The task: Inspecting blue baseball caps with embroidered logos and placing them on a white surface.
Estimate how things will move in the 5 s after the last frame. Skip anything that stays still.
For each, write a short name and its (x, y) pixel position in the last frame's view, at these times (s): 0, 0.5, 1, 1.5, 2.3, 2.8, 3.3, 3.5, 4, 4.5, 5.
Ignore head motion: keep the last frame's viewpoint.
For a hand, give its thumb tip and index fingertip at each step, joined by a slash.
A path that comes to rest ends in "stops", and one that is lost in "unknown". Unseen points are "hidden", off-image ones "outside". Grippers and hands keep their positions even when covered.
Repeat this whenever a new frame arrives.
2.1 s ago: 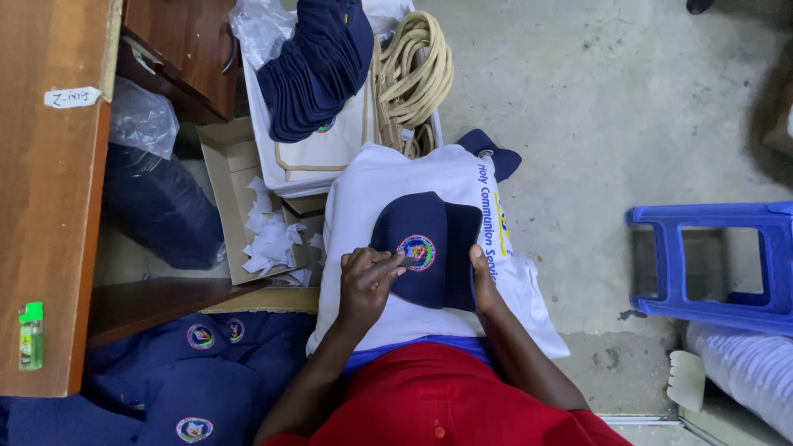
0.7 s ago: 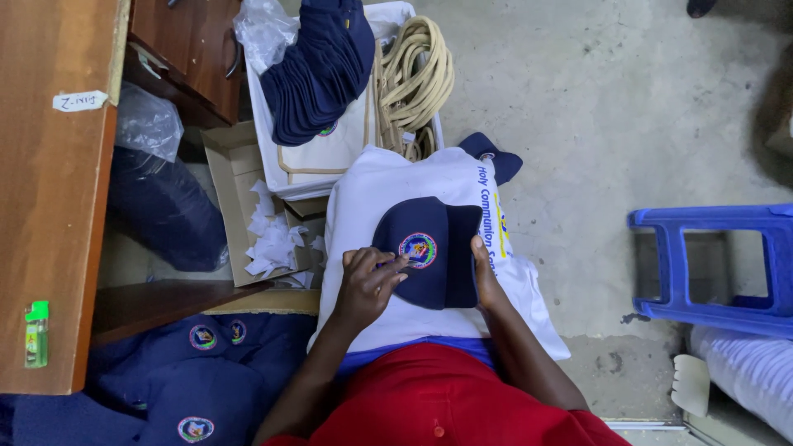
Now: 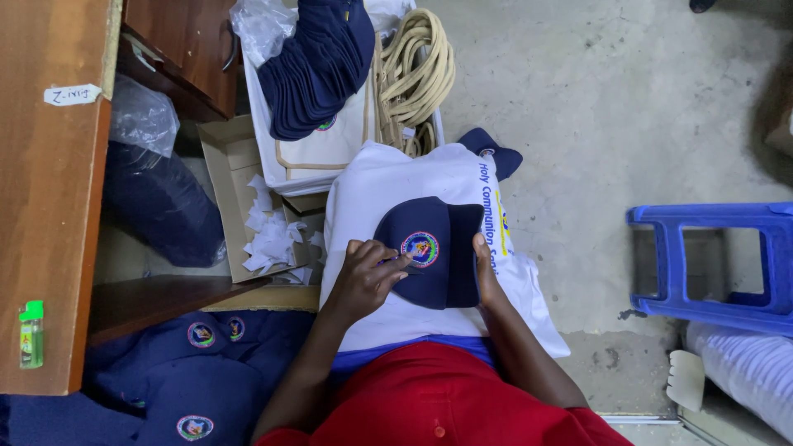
navy baseball cap with embroidered logo: (428, 250) (427, 252) (428, 252) (430, 250) (438, 239) (425, 225) (10, 298) outside hidden hidden hidden
small purple thread snips: (400, 258) (404, 258) (403, 257) (406, 255) (345, 238) (286, 276) (226, 315) outside (399, 209) (414, 172) (405, 166)
left hand: (407, 274)/(410, 262) (406, 267)/(410, 260) (407, 267)/(412, 257) (406, 266)/(409, 249) (344, 246)/(347, 217) (440, 322)/(424, 273) (177, 324)/(167, 328) outside (401, 210)/(406, 195) (427, 165)/(431, 169) (420, 163)/(427, 170)
right hand: (469, 229)/(452, 228) (482, 226)/(460, 226) (481, 224)/(459, 224) (483, 223)/(453, 223) (519, 300)/(490, 284) (449, 268)/(442, 264) (425, 270)/(405, 258) (440, 249)/(420, 251) (494, 205)/(489, 196) (492, 178)/(490, 181) (498, 158)/(500, 165)

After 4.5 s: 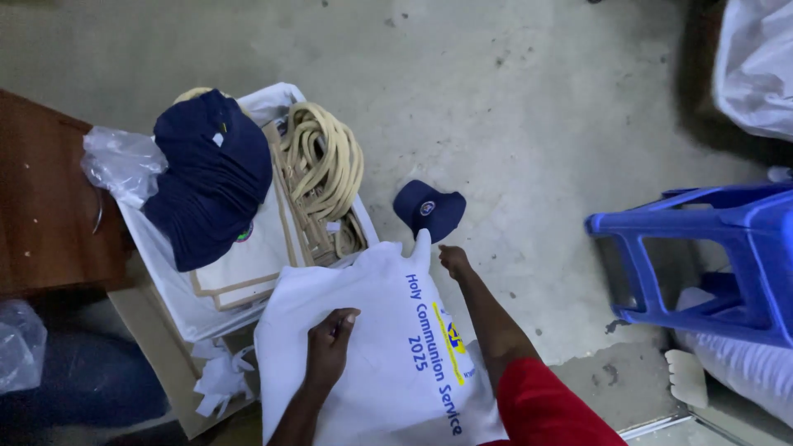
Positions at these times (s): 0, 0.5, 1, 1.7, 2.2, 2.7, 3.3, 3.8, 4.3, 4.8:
navy baseball cap with embroidered logo: (429, 209) (425, 206) (425, 235) outside outside outside outside outside outside outside
small purple thread snips: (337, 328) (326, 322) (308, 365) outside outside outside outside outside outside outside
left hand: (350, 316)/(358, 313) (341, 314)/(354, 314) (321, 351)/(336, 337) outside/(301, 445) outside outside outside outside outside outside
right hand: (438, 247)/(437, 247) (440, 213)/(444, 218) (478, 232)/(479, 237) (378, 410)/(382, 395) outside/(399, 420) outside/(411, 434) outside/(410, 441) outside outside/(413, 440) outside

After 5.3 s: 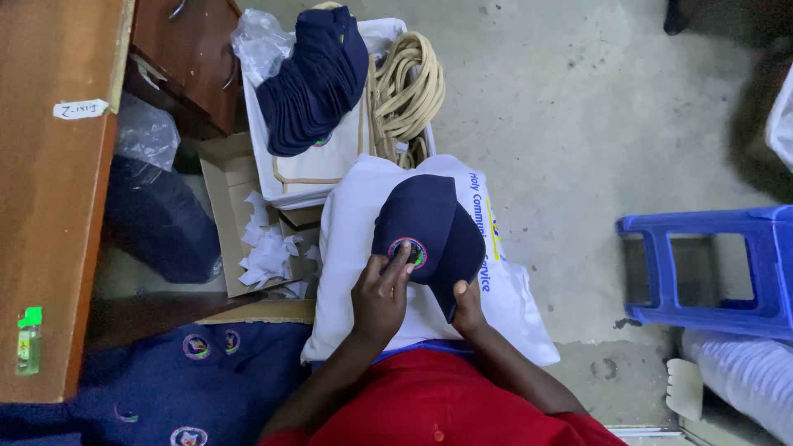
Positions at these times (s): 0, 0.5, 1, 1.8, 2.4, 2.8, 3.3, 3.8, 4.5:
left hand: (409, 268)/(408, 245) (414, 267)/(413, 244) (408, 263)/(411, 245) (407, 262)/(409, 244) (415, 271)/(411, 248) (415, 271)/(412, 248) (411, 265)/(415, 248) (410, 262)/(411, 244) (394, 255)/(392, 233)
right hand: (458, 281)/(455, 243) (465, 274)/(453, 245) (465, 271)/(451, 248) (465, 277)/(451, 249) (461, 278)/(458, 241) (446, 287)/(455, 242) (463, 277)/(459, 241) (463, 276)/(461, 243) (473, 258)/(464, 236)

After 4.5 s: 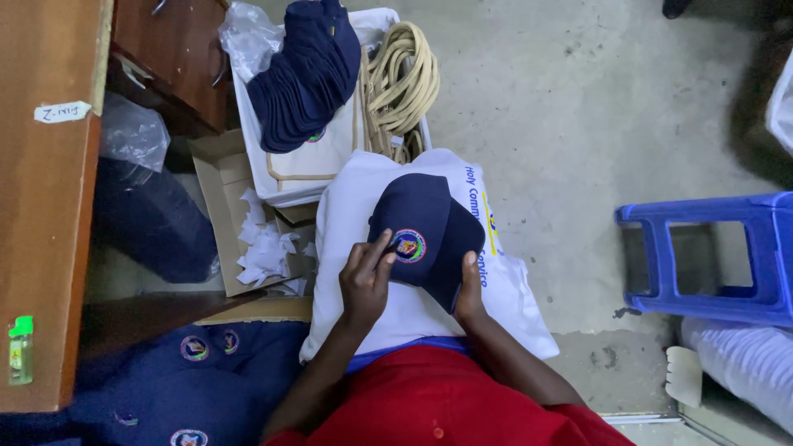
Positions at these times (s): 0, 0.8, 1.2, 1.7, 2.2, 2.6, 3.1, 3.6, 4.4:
navy baseball cap with embroidered logo: (425, 235) (426, 238) (406, 222) (142, 378) stops
navy baseball cap with embroidered logo: hidden hidden hidden hidden hidden (269, 103) (275, 105) (286, 107) (429, 265)
small purple thread snips: (388, 250) (378, 257) (383, 253) (381, 254) (334, 196) hidden hidden hidden hidden
left hand: (391, 254)/(389, 232) (385, 256)/(395, 238) (398, 253)/(395, 259) (384, 237)/(392, 232) (346, 181)/(354, 180) (284, 121)/(261, 116) (289, 123)/(282, 129) (299, 153)/(302, 151) (399, 213)/(403, 199)
right hand: (471, 256)/(462, 233) (471, 231)/(460, 221) (464, 238)/(448, 210) (231, 414)/(222, 419) (388, 184)/(378, 185) (391, 190)/(385, 198) (388, 183)/(383, 192) (396, 174)/(391, 182) (488, 212)/(481, 214)

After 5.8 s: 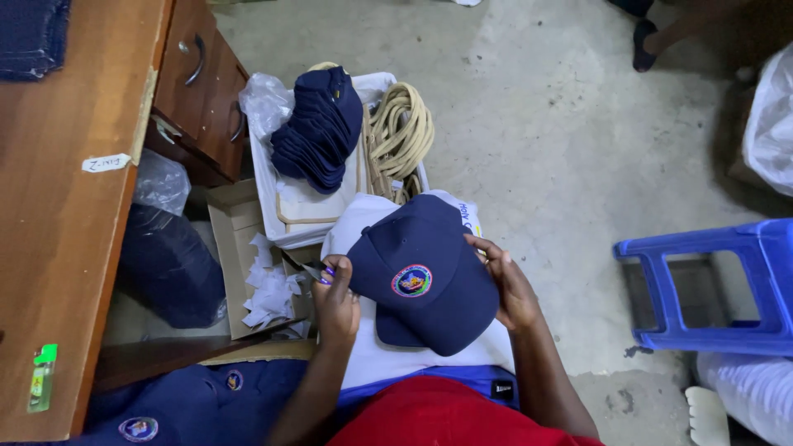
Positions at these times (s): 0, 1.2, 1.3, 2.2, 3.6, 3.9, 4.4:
small purple thread snips: (322, 274) (395, 285) (391, 284) (388, 282) (385, 283) (383, 282) (370, 271)
left hand: (343, 258)/(346, 269) (404, 300)/(387, 268) (399, 297)/(391, 270) (397, 294)/(392, 269) (394, 288)/(392, 271) (396, 286)/(395, 269) (383, 277)/(380, 260)
right hand: (505, 253)/(466, 237) (483, 285)/(456, 265) (481, 288)/(454, 267) (474, 300)/(463, 268) (478, 297)/(450, 261) (477, 295)/(445, 260) (416, 305)/(418, 261)

